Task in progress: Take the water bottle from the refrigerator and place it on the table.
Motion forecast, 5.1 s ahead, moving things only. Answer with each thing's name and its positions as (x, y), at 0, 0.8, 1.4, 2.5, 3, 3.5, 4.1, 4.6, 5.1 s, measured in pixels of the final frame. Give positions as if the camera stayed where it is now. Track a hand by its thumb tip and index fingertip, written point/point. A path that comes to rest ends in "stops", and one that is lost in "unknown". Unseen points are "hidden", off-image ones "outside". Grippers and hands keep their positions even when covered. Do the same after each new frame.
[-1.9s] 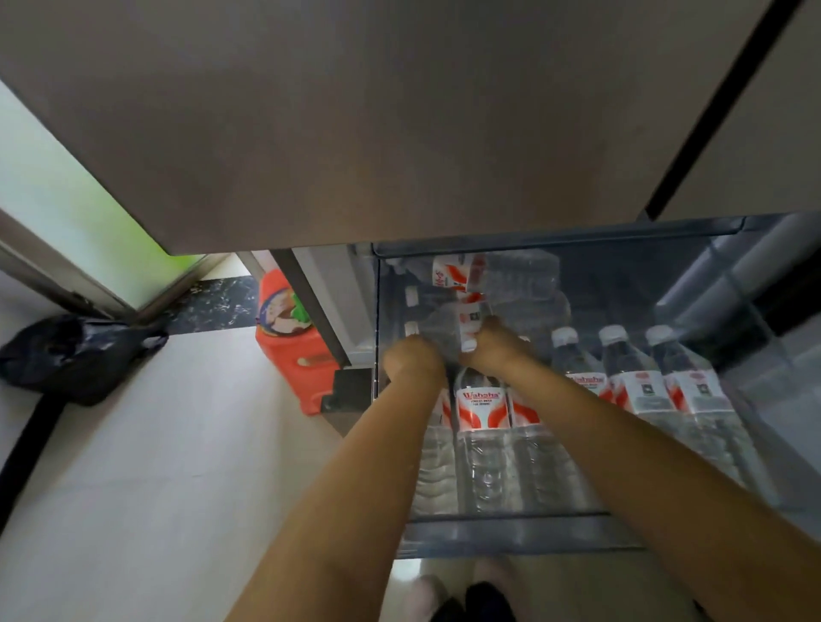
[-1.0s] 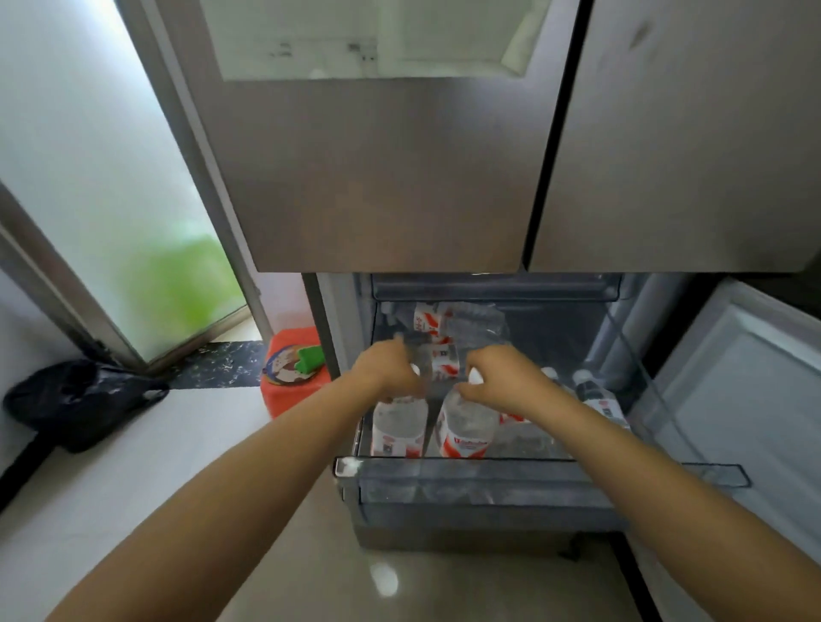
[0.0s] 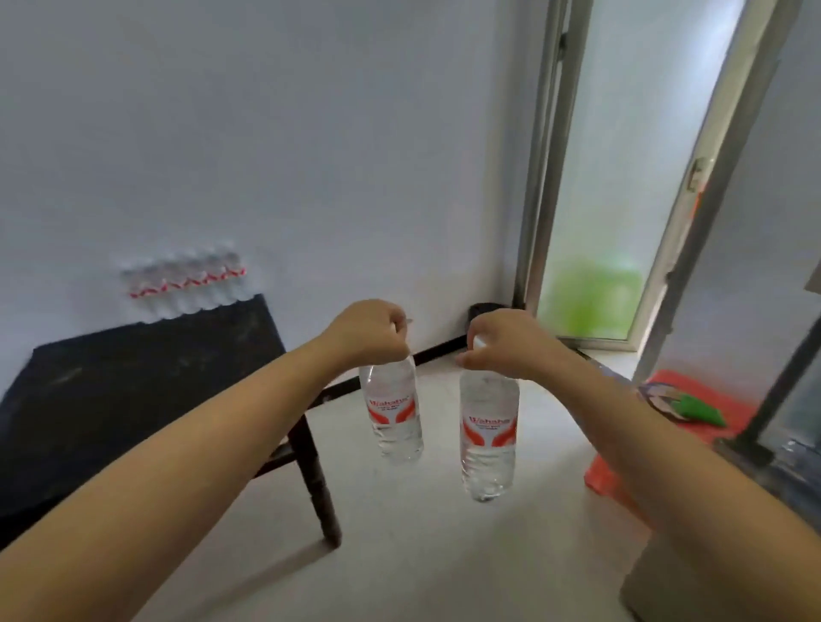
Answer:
clear water bottle with red and white label: (393, 404) (5, 406) outside (65, 309) (75, 309) stops
clear water bottle with red and white label: (489, 426) (113, 375) (64, 314) (90, 301) (96, 302) (95, 294) stops
left hand: (392, 346)/(398, 349) outside outside (53, 283)/(58, 283) (62, 281)/(66, 276) (34, 262)/(41, 258) (27, 246)/(38, 248) (160, 282)/(174, 285) (401, 357)/(418, 354)
right hand: (448, 354)/(460, 344) (61, 336)/(71, 326) (25, 282)/(36, 279) (69, 276)/(72, 275) (79, 276)/(80, 269) (75, 258)/(82, 256) (57, 224)/(66, 222) (175, 281)/(193, 281) (448, 389)/(467, 393)

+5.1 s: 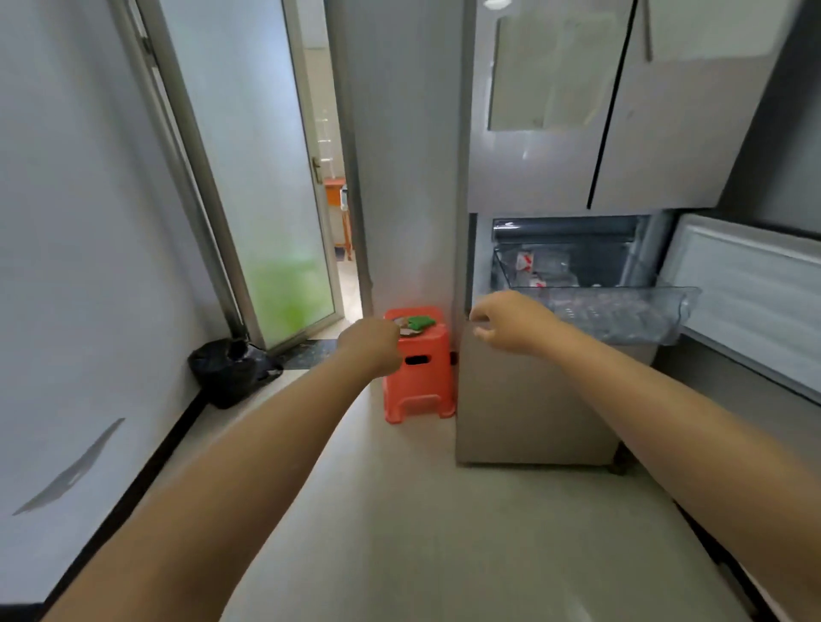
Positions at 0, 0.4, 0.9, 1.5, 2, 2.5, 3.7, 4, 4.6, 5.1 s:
clear water bottle with red and white label: hidden (566, 287) (566, 287) (571, 312) (566, 284) (560, 236) outside outside hidden hidden
clear water bottle with red and white label: hidden (586, 284) (586, 284) (594, 313) (603, 274) (602, 234) (126, 522) outside outside hidden
left hand: (390, 347)/(388, 341) (487, 284)/(482, 289) (556, 269)/(549, 273) (573, 285)/(565, 290) (567, 258)/(561, 262) (565, 207)/(552, 206) outside outside unknown
right hand: (475, 327)/(473, 327) (559, 283)/(553, 286) (600, 261)/(601, 271) (573, 285)/(577, 287) (587, 257)/(594, 258) (591, 217)/(592, 217) (46, 492)/(46, 475) outside outside unknown

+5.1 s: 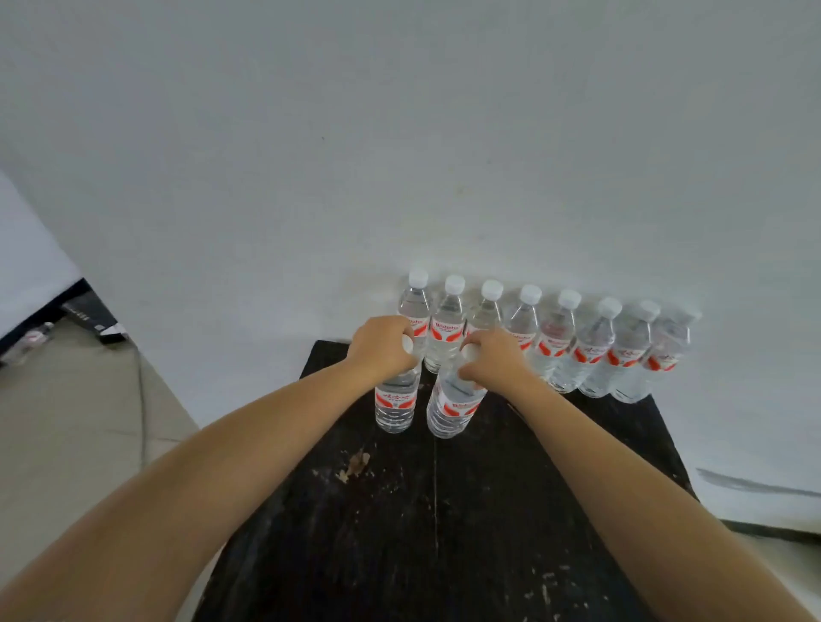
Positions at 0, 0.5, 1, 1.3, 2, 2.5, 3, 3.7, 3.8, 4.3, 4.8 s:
clear water bottle with red and white label: (398, 391) (408, 356) (410, 352) (411, 351) (408, 335) stops
clear water bottle with red and white label: (455, 395) (443, 351) (445, 352) (445, 350) (456, 348) stops
left hand: (417, 355)/(411, 339) (424, 311)/(420, 301) (426, 312)/(427, 302) (428, 312)/(426, 301) (495, 308)/(488, 290) outside/(767, 569) unknown
right hand: (461, 371)/(460, 345) (446, 319)/(450, 310) (449, 312)/(452, 302) (448, 313)/(451, 299) (591, 298)/(581, 282) outside unknown

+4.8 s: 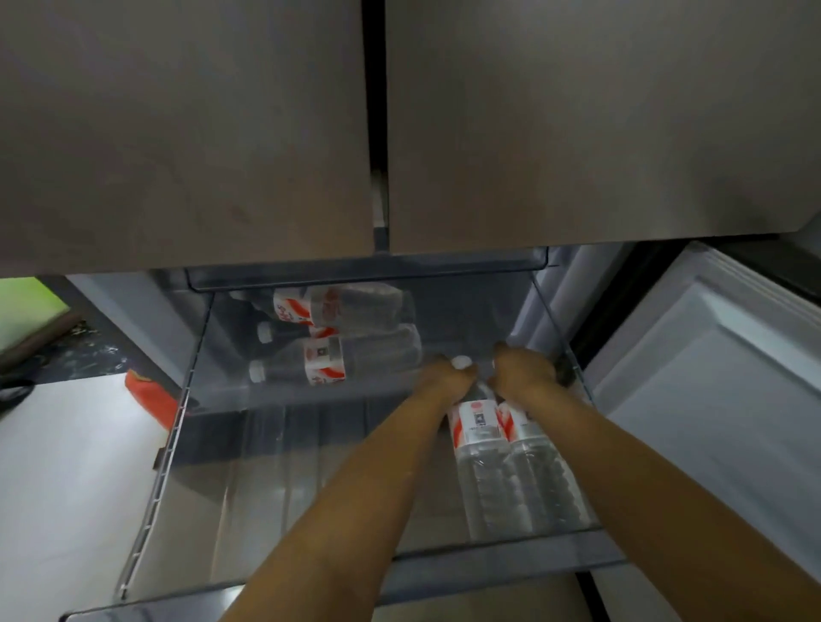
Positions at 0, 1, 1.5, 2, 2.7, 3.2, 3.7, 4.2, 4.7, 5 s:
clear water bottle with red and white label: (485, 449) outside hidden hidden hidden hidden hidden hidden hidden hidden
clear water bottle with red and white label: (535, 449) outside hidden hidden hidden hidden hidden hidden hidden hidden
left hand: (474, 367)/(457, 372) outside unknown
right hand: (491, 365)/(497, 357) outside unknown

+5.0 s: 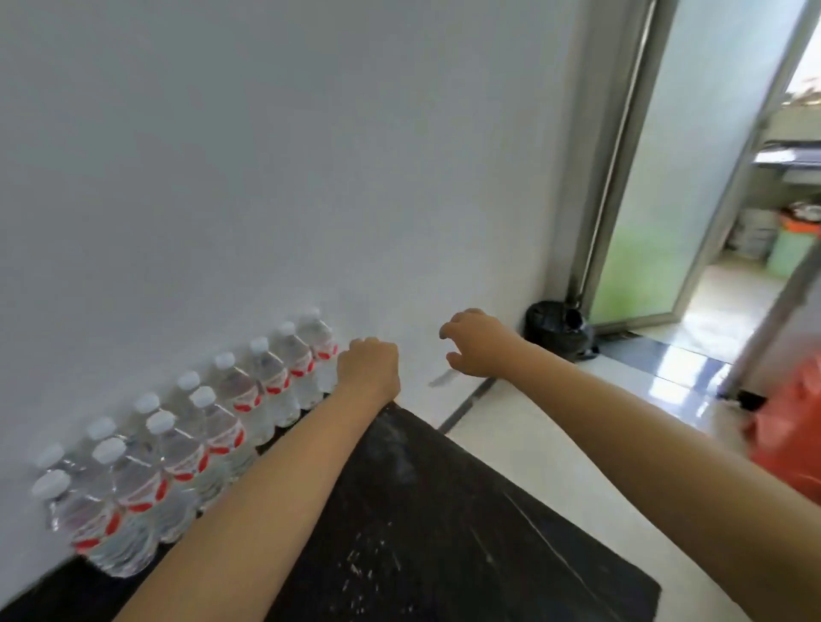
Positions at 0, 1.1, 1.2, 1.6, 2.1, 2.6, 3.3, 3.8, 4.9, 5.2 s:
left hand: (382, 364)/(386, 353) outside outside outside outside outside outside outside outside outside
right hand: (446, 347)/(439, 326) outside outside outside outside outside outside outside outside outside

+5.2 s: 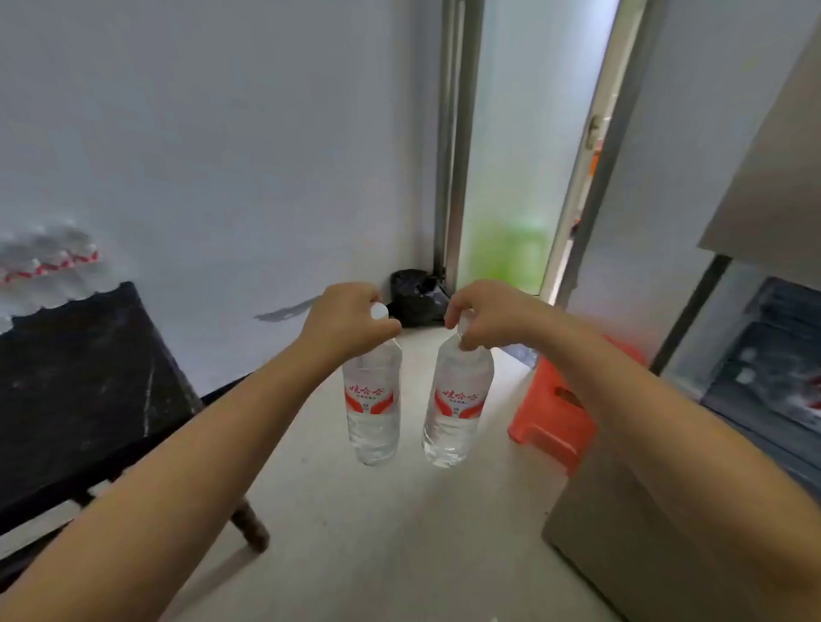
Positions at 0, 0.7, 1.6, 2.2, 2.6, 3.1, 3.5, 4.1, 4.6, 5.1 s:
clear water bottle with red and white label: (372, 395) outside outside outside outside outside hidden hidden hidden hidden
clear water bottle with red and white label: (458, 395) (93, 316) outside outside outside outside hidden hidden hidden hidden
left hand: (398, 314)/(386, 309) outside outside outside outside outside (94, 200)/(111, 202) (469, 306)/(470, 306) (659, 344)/(662, 346) (698, 370)/(691, 370)
right hand: (461, 340)/(443, 328) (63, 296)/(60, 293) outside outside outside outside (135, 196)/(149, 191) (540, 334)/(555, 328) (772, 379)/(774, 384) (773, 402)/(785, 366)

